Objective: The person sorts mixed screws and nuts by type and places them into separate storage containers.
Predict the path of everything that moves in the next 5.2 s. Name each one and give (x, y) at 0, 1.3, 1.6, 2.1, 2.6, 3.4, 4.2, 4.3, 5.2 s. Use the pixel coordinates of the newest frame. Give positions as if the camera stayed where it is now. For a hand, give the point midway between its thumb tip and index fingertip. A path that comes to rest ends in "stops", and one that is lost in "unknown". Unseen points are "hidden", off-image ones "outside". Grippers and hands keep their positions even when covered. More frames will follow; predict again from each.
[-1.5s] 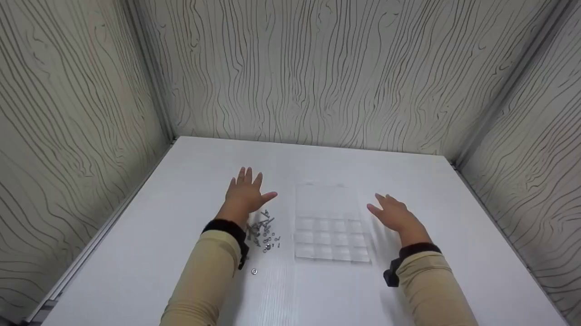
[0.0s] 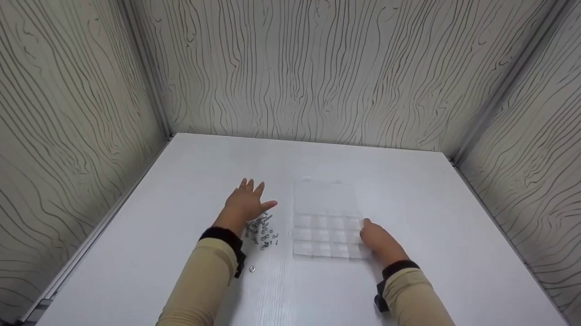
left hand: (277, 201) (267, 230) (268, 230) (267, 229) (274, 219) (307, 218) (303, 219) (300, 216) (271, 227)

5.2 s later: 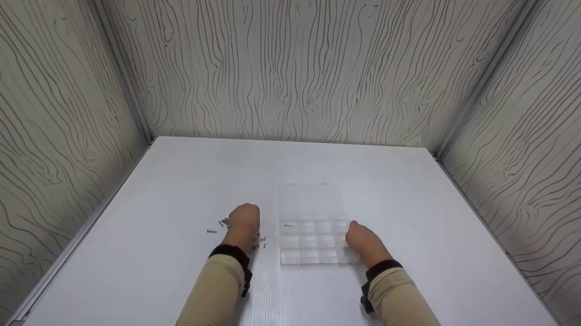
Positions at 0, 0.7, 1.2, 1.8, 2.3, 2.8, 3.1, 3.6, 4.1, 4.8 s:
long dark screw: hidden hidden (281, 207) (291, 223) stops
short metal screw: hidden hidden hidden hidden hidden hidden hidden hidden (280, 211) (291, 220)
left hand: (259, 229) (261, 229) (284, 216) (292, 227) (286, 225) (263, 225) (259, 232) (262, 231) (285, 220) (296, 228)

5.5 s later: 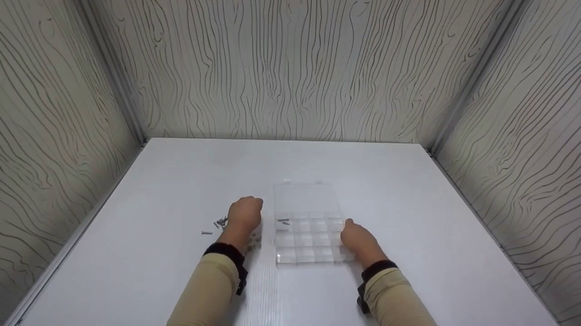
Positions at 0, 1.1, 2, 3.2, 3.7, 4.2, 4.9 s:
left hand: (264, 218) (249, 229) (257, 222) (283, 224) (271, 230) (270, 244) (270, 240)

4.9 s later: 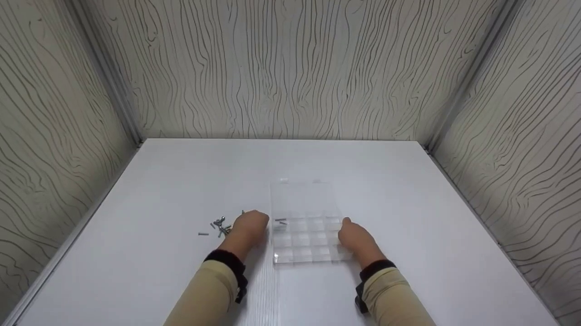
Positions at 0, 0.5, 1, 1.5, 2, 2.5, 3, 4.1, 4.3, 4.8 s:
left hand: (267, 240) (289, 219) (300, 226) (297, 221) (273, 221) (265, 246) (266, 246) (301, 224) stops

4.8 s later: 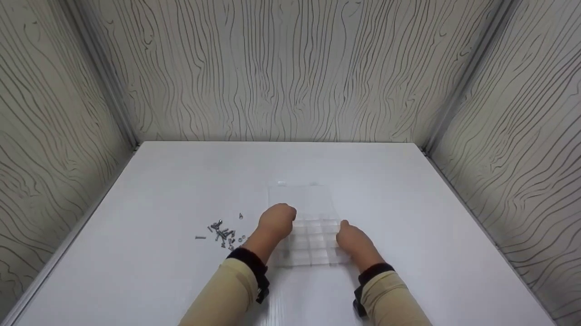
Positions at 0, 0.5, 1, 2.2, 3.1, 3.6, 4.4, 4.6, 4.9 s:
left hand: (297, 229) (268, 231) (257, 243) (272, 233) (281, 240) (262, 248) stops

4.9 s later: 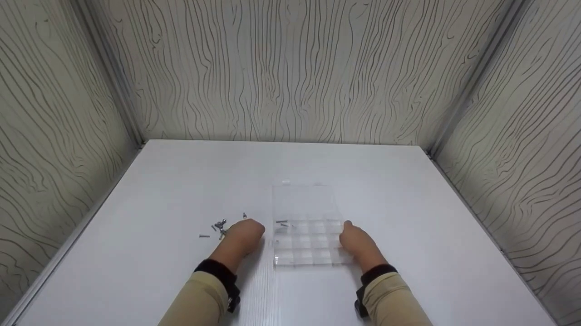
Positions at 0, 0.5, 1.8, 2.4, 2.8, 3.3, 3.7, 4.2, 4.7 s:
left hand: (265, 248) (281, 232) (268, 248) (260, 257) (261, 254) (280, 231) (298, 229) (302, 229) (293, 225)

